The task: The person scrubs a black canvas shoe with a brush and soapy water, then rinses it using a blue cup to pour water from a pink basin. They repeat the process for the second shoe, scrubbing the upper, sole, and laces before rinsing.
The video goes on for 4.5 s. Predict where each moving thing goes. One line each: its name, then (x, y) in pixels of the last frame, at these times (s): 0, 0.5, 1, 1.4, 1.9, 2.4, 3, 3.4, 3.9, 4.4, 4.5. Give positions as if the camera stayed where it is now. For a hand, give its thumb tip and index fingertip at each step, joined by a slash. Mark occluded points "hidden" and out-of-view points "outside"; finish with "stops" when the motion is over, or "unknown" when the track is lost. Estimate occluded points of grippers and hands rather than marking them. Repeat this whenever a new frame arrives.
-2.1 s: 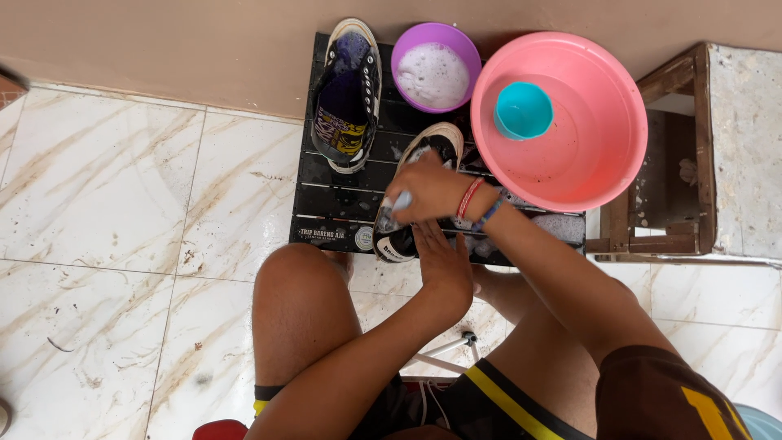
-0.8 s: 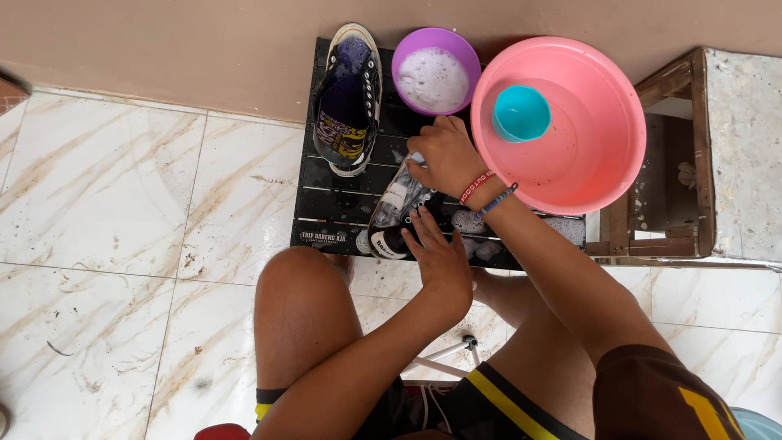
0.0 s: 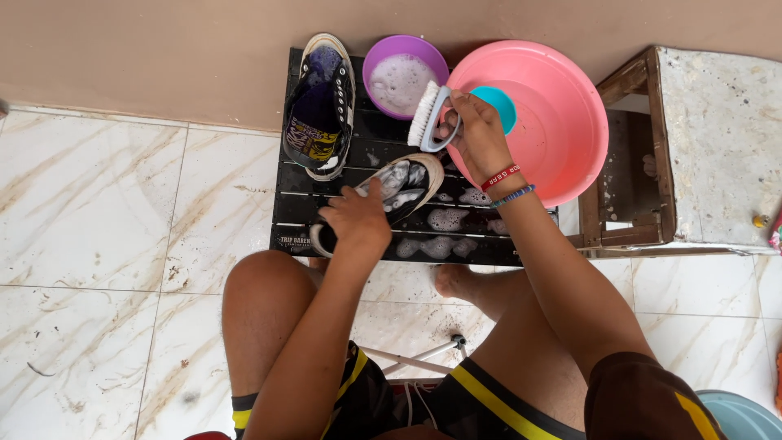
pale blue scrub brush: (433, 117) (419, 79) (405, 90) (406, 186) (419, 172) (409, 181) (406, 179) (405, 196) (393, 224) (390, 232) (396, 217)
left hand: (368, 234)/(373, 178) (404, 233)/(380, 178) (405, 237)/(379, 173) (400, 233)/(377, 176) (397, 216)/(375, 175) (398, 217)/(376, 174) (384, 215)/(375, 180) (352, 212)/(343, 205) (353, 204)/(352, 196) (353, 211)/(352, 203) (353, 211)/(352, 204)
right hand: (453, 92)/(444, 107) (417, 67)/(419, 71) (391, 78)/(399, 78) (395, 183)/(399, 179) (407, 171)/(419, 173) (392, 186)/(401, 183) (394, 180)/(402, 183) (395, 202)/(390, 196) (388, 234)/(381, 231) (381, 242)/(378, 242) (389, 224)/(387, 220)

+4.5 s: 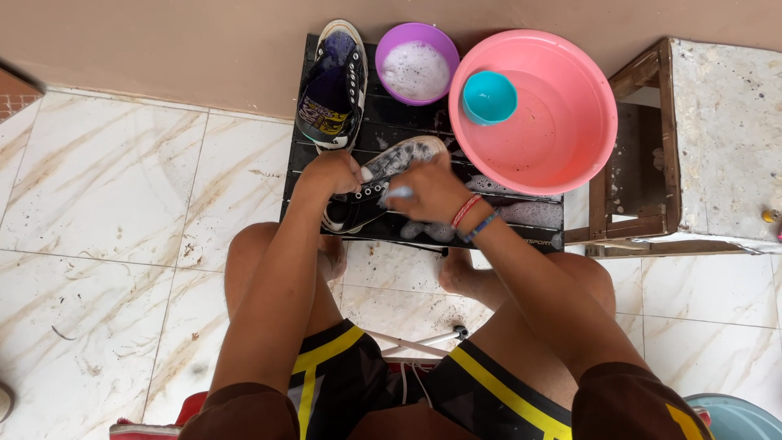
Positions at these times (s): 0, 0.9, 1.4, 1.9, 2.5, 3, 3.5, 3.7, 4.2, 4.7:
pale blue scrub brush: (401, 193) (408, 158) (380, 200) (385, 214) (422, 169) (404, 174) (380, 227) (382, 199) (378, 191) (370, 212)
right hand: (394, 199)/(392, 196) (397, 165)/(406, 162) (374, 210)/(374, 204) (374, 224)/(378, 222) (406, 182)/(410, 177) (398, 179)/(400, 173) (377, 242)/(372, 237) (374, 211)/(375, 204) (373, 202)/(374, 193) (363, 225)/(365, 208)

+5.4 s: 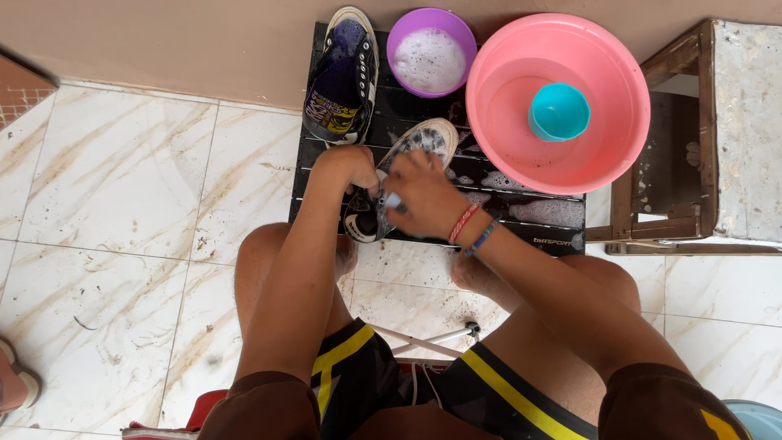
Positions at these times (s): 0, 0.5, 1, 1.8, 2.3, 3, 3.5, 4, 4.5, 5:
pale blue scrub brush: (395, 198) (390, 231) (406, 214) (413, 211) (412, 198) (375, 235) (377, 230) (371, 237) stops
left hand: (379, 203)/(369, 188) (377, 197)/(364, 184) (378, 198)/(366, 185) (374, 195)/(369, 182) (378, 197)/(371, 179) (381, 188)/(373, 168) (376, 185)/(370, 168) (376, 184)/(368, 172) (382, 182)/(376, 172) (389, 190)/(377, 176)
right hand: (390, 213)/(390, 197) (386, 247)/(380, 232) (396, 226)/(398, 221) (401, 243)/(404, 233) (401, 224)/(405, 216) (363, 272)/(372, 263) (361, 269)/(375, 256) (350, 265)/(365, 257) (354, 274)/(364, 263) (360, 269)/(366, 258)

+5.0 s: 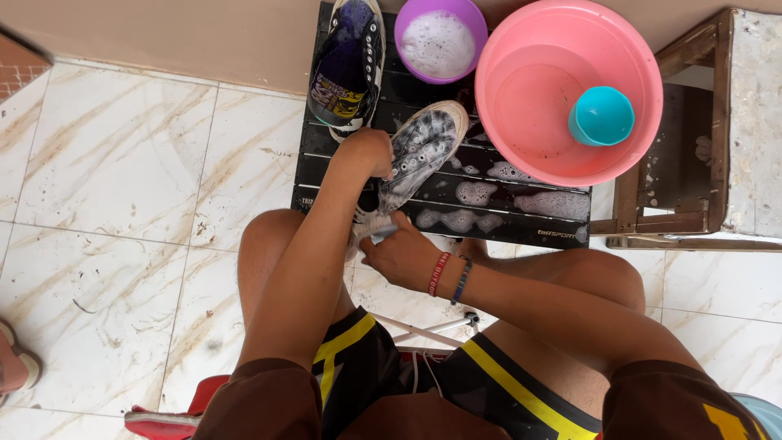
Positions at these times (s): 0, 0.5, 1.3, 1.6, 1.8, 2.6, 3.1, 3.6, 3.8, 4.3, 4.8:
pale blue scrub brush: (375, 227) (371, 228) (376, 226) (408, 177) (406, 172) (442, 120) (464, 109) (446, 134) (449, 137) (450, 137) (454, 132)
left hand: (394, 178)/(382, 163) (394, 180)/(383, 166) (390, 178)/(384, 164) (385, 166)/(382, 162) (380, 166)/(376, 163) (393, 164)/(386, 161) (429, 166)/(433, 169) (418, 178)/(424, 153) (395, 162)/(405, 153) (404, 171)/(406, 163) (417, 133)/(426, 125)
right hand: (365, 257)/(371, 246) (359, 254)/(366, 246) (367, 236)/(368, 224) (402, 185)/(406, 177) (400, 182)/(404, 179) (434, 117)/(446, 125) (461, 104)/(463, 112) (432, 158)/(454, 140) (445, 173)/(458, 140) stops

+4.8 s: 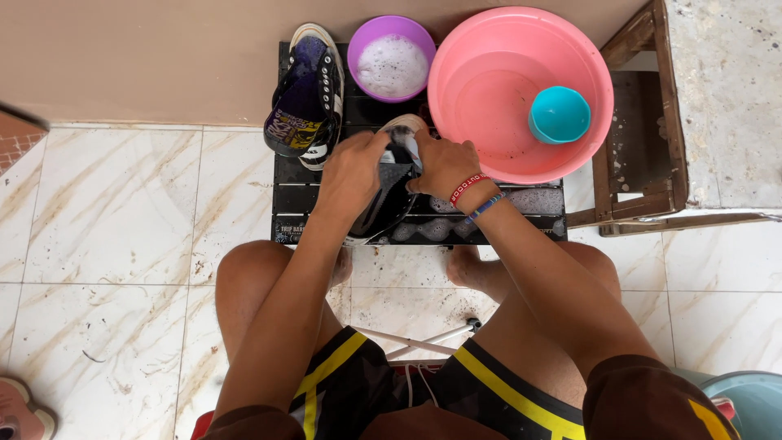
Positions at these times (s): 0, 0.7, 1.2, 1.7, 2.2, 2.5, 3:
pale blue scrub brush: (412, 148) (408, 143) (415, 146) (422, 150) (429, 153) (436, 177) (439, 195)
left hand: (377, 153)/(384, 145) (400, 156)/(396, 114) (365, 158)/(381, 126) (385, 159)/(388, 129) (381, 149)/(378, 127) (385, 143)/(382, 120) (383, 138)/(373, 136)
right hand: (413, 185)/(422, 152) (407, 155)/(410, 139) (420, 141)/(431, 147) (417, 140)/(429, 151) (414, 154)/(432, 138) (409, 162)/(428, 134) (420, 185)/(405, 159)

